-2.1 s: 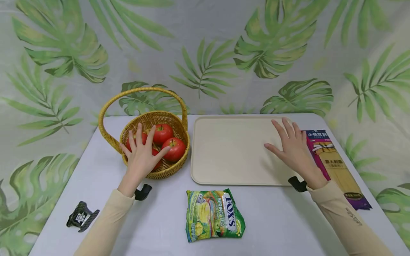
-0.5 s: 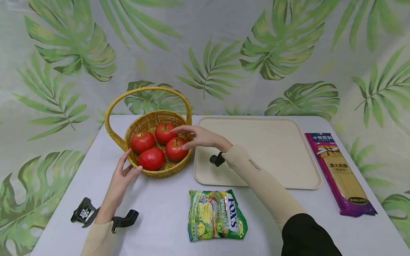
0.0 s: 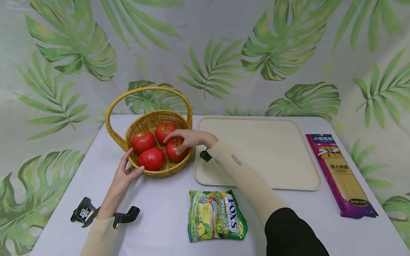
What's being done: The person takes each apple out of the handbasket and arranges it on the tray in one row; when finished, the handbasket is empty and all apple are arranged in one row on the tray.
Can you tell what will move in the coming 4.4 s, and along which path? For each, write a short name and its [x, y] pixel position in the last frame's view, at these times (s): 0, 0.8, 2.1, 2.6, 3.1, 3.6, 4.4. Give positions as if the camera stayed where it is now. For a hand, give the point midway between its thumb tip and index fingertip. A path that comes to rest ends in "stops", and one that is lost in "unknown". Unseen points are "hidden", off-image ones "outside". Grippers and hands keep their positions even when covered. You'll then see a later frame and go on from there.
red apple: [177, 149] [173, 149] [211, 136] [209, 144] stops
right hand: [173, 147] [172, 149] [210, 134] [208, 143] [208, 139] [196, 131] [158, 146]

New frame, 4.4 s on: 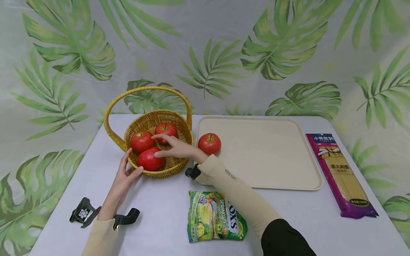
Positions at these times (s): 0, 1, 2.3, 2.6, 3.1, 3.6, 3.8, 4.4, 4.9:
red apple: [151, 159] [154, 158] [217, 128] [235, 131] [238, 143] [237, 146] stops
right hand: [158, 146] [153, 154] [219, 126] [236, 128] [238, 142] [236, 144] [236, 143] [217, 131] [179, 133]

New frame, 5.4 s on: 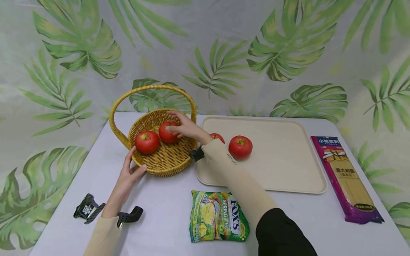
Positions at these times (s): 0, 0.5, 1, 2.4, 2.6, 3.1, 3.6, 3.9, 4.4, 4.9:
red apple: [169, 132] [169, 133] [169, 132] [197, 132] [215, 131] [254, 129] [270, 143] [270, 150] stops
right hand: [170, 120] [170, 123] [170, 127] [200, 128] [217, 127] [257, 125] [273, 139] [273, 146] [272, 145] [272, 135]

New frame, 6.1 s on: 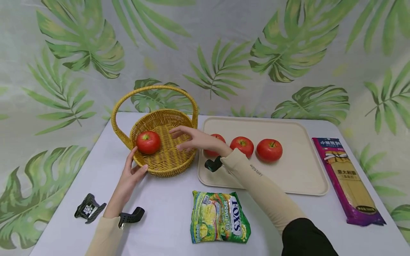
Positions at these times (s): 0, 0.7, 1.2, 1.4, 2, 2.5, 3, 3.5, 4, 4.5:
red apple: [149, 142] [149, 142] [148, 143] [149, 143] [154, 140] [163, 136] [189, 134] [229, 130] [269, 129] [303, 140]
right hand: [176, 139] [155, 134] [152, 137] [153, 138] [156, 134] [166, 130] [194, 128] [234, 124] [276, 123] [309, 136]

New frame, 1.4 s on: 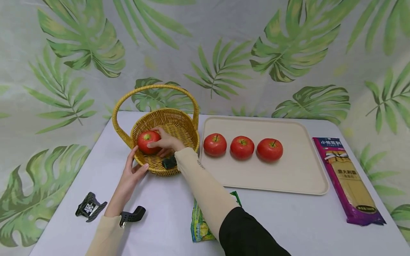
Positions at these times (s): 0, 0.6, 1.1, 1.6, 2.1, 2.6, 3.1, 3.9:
red apple: [149, 142] [154, 139] [164, 135] [190, 134] [230, 130] [270, 129] [304, 140] [300, 153]
right hand: [153, 137] [157, 133] [167, 129] [195, 127] [235, 123] [276, 123] [310, 136] [307, 149]

